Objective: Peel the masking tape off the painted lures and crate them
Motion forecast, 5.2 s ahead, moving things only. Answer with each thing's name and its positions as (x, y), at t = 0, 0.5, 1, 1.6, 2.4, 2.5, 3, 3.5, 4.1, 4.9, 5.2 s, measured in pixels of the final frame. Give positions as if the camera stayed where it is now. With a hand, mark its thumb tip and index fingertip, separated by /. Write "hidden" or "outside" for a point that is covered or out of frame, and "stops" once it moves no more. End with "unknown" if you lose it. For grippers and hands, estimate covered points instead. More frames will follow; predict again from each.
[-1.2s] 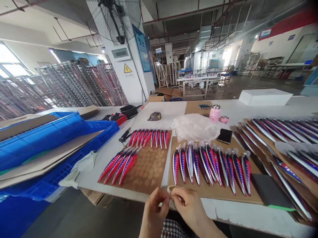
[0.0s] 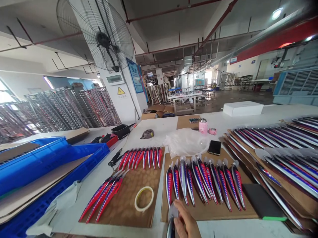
red and blue striped fishing lure: (171, 226) outside outside outside outside outside outside outside outside outside (203, 174)
right hand: (176, 220)/(172, 206) (180, 230)/(168, 221) (180, 231)/(167, 218) (181, 228)/(177, 235) (179, 227)/(177, 234) (179, 228)/(176, 234) (178, 227)/(175, 233) (180, 229)/(174, 226) (178, 224)/(175, 233) unknown

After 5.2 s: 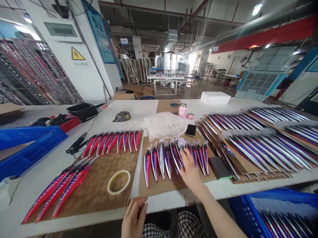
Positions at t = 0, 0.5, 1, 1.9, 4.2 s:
roll of masking tape: (119, 182) (119, 182) (116, 200) (157, 196) (120, 185)
red and blue striped fishing lure: (70, 189) (70, 189) (70, 189) (70, 189) (157, 234)
left hand: (146, 205)/(147, 201) (147, 210)/(151, 211) unknown
right hand: (184, 169)/(178, 153) (140, 182)/(131, 184) (122, 208)/(120, 208) (151, 206)/(149, 210) (160, 201)/(149, 197)

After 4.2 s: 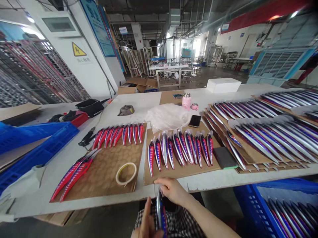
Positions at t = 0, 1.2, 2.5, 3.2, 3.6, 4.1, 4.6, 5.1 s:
left hand: (156, 219)/(146, 197) (157, 191)/(158, 176) (157, 187)/(158, 188) (157, 189)/(159, 189) (157, 186)/(158, 191) (155, 186)/(155, 191) (158, 186)/(160, 189) (158, 183)/(157, 190)
right hand: (163, 188)/(152, 184) (162, 186)/(159, 189) (163, 186)/(159, 190) (163, 186)/(159, 189) (162, 185)/(159, 190) (162, 186)/(160, 194) stops

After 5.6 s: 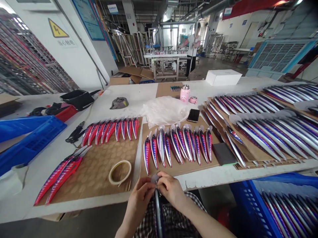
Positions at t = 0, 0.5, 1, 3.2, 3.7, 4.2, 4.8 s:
roll of masking tape: (120, 172) (120, 172) (120, 172) (115, 176) (125, 191) (158, 180) (158, 182)
red and blue striped fishing lure: (158, 213) (159, 213) (159, 214) (159, 147) stops
left hand: (153, 188)/(155, 189) (153, 188)/(156, 190) (154, 187)/(155, 190) (145, 212)/(150, 211) (121, 206)/(119, 192) (139, 199)/(141, 194) (140, 195)/(142, 201)
right hand: (160, 185)/(157, 190) (158, 187)/(158, 191) (160, 182)/(155, 188) (125, 184)/(120, 184) (132, 198)/(129, 200) (152, 191)/(148, 195) (149, 191)/(148, 197)

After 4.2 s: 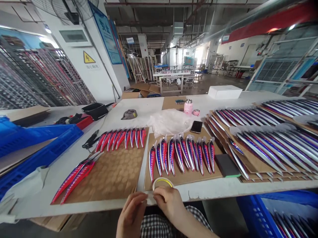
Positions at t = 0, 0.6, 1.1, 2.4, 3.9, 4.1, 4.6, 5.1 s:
roll of masking tape: (162, 186) (162, 189) (135, 178) (129, 177) stops
red and blue striped fishing lure: (77, 180) (77, 180) (77, 180) (159, 229) (160, 232) stops
left hand: (145, 202)/(147, 198) (146, 199)/(147, 205) (89, 185)/(88, 183) (153, 224)/(146, 199) (155, 203)/(156, 202) (155, 202)/(155, 206) (153, 202)/(155, 199) (155, 203)/(157, 206)
right hand: (156, 197)/(152, 200) (153, 196)/(153, 202) (129, 188)/(123, 187) (162, 196)/(151, 191) (161, 201)/(158, 205) (161, 201)/(158, 205) (162, 202)/(158, 206) (161, 201)/(156, 197)

